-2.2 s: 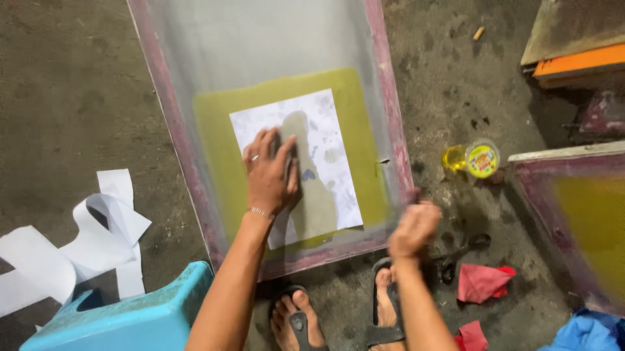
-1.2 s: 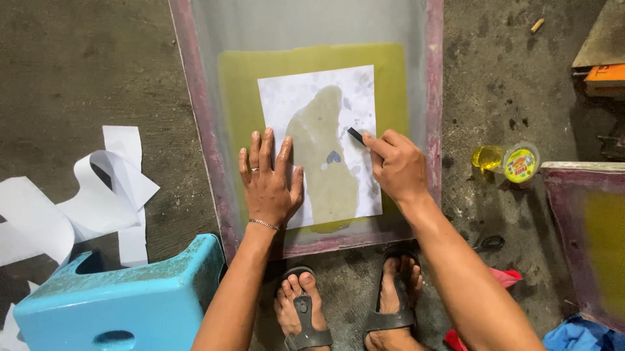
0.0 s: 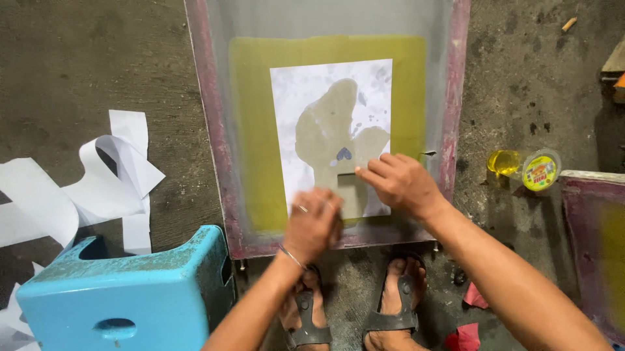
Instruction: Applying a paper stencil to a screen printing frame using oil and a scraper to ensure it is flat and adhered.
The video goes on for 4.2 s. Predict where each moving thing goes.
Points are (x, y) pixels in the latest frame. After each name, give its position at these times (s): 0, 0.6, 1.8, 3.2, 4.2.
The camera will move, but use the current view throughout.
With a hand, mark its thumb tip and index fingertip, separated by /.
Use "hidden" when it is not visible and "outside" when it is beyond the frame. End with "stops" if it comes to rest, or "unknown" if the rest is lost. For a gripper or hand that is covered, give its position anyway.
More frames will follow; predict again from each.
small black scraper: (349, 175) (336, 161) (371, 116) (403, 80) (403, 78)
white paper stencil with heart design: (334, 142) (334, 142) (334, 142) (338, 123) (338, 123)
left hand: (336, 211)/(340, 196) (362, 248)/(360, 221) (346, 235)/(345, 206) (298, 89)/(276, 83) (298, 91)/(272, 89)
right hand: (367, 173)/(362, 174) (359, 161)/(347, 164) (379, 129)/(376, 120) (386, 77)/(399, 88) (386, 78)/(399, 89)

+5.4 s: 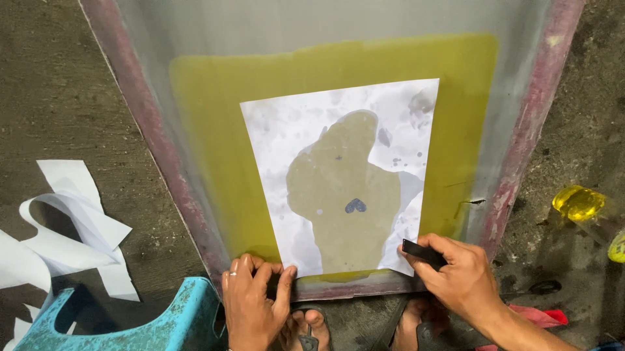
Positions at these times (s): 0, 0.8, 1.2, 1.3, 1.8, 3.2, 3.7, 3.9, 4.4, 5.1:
small black scraper: (423, 253) (425, 253) (424, 253) (422, 252) (430, 240) (322, 188) (308, 223) (333, 212) (314, 215) (373, 193)
left hand: (292, 269)/(277, 275) (292, 267)/(278, 276) (291, 265)/(277, 274) (291, 265)/(276, 273) (300, 269)/(277, 265) (318, 282)/(307, 255) (318, 283)/(307, 256) (319, 284)/(308, 257) (307, 232)/(303, 202) (304, 224)/(300, 187)
right hand: (407, 254)/(416, 251) (405, 254)/(423, 256) (408, 252)/(426, 262) (407, 251)/(424, 259) (430, 255)/(431, 246) (337, 208)/(334, 203) (335, 245)/(325, 239) (343, 239)/(338, 234) (323, 239)/(319, 222) (373, 222)/(374, 208)

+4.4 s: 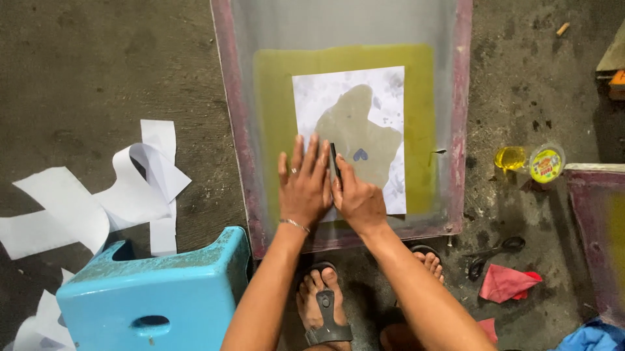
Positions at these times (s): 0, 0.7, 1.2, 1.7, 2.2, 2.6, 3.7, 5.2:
small black scraper: (334, 158) (372, 152) (399, 151) (339, 144) (382, 138) (409, 137) (360, 171) (350, 221)
right hand: (340, 177)/(338, 161) (373, 174)/(373, 163) (397, 174)/(399, 160) (344, 171)/(342, 150) (379, 162)/(382, 146) (401, 161)/(407, 143) (351, 195)/(354, 179) (352, 242)/(351, 227)

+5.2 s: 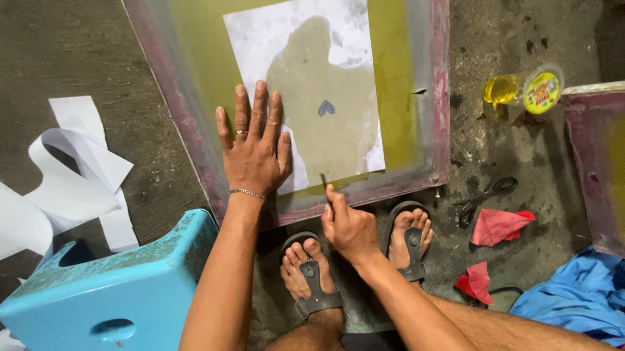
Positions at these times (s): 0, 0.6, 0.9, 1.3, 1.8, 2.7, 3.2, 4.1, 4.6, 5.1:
small black scraper: (325, 186) (369, 164) (375, 152) (331, 129) (330, 115) (315, 120) (362, 104) (345, 76) (339, 95) (381, 78)
right hand: (330, 209)/(327, 193) (365, 188)/(366, 174) (375, 176)/(375, 163) (339, 159)/(335, 140) (333, 146)/(329, 127) (324, 149)/(320, 130) (357, 133)/(359, 116) (345, 110)/(343, 87) (346, 122)/(342, 100) (381, 106)/(383, 87)

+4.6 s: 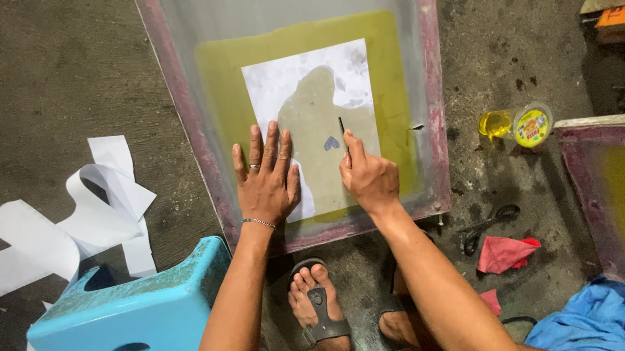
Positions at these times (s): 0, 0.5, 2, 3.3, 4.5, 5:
small black scraper: (343, 131) (380, 116) (287, 177) (285, 131) (266, 127) (279, 185)
left hand: (297, 164)/(289, 130) (295, 165)/(282, 130) (265, 184)/(261, 156) (275, 176)/(265, 152) (269, 178)/(250, 152) (251, 186)/(239, 157)
right hand: (350, 154)/(345, 135) (381, 140)/(383, 123) (308, 195)/(297, 185) (294, 154)/(290, 142) (293, 128)/(279, 129) (304, 181)/(288, 181)

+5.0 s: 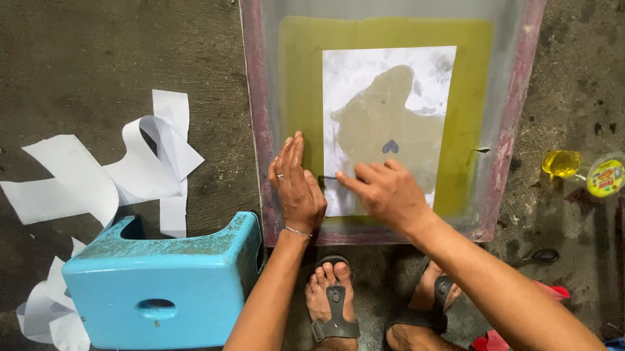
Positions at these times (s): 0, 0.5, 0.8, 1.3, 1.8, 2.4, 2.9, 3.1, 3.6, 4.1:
small black scraper: (329, 177) (365, 173) (390, 158) (369, 129) (382, 108) (405, 102) (492, 106) (512, 175) (527, 188) hidden
white paper stencil with heart design: (384, 135) (384, 135) (384, 135) (384, 135) (384, 135) (384, 135) (384, 135) (384, 135) (384, 135) (424, 12)
pink-edged screen printing frame: (387, 94) (387, 94) (387, 94) (387, 94) (387, 94) (387, 94) (387, 94) (387, 94) (382, 76) outside
left hand: (304, 172)/(301, 140) (330, 157)/(331, 132) (346, 154)/(343, 125) (343, 154)/(342, 124) (343, 153)/(341, 123) (342, 153)/(341, 123) (328, 166)/(312, 132) (303, 205)/(262, 181) (257, 177)/(250, 181) (311, 168)/(318, 165)
right hand: (356, 178)/(339, 175) (377, 192)/(372, 176) (391, 182)/(391, 160) (375, 155)/(373, 134) (381, 138)/(384, 117) (400, 131)/(403, 111) (492, 135)/(502, 118) (518, 189)/(524, 178) (507, 192)/(505, 196) outside/(570, 150)

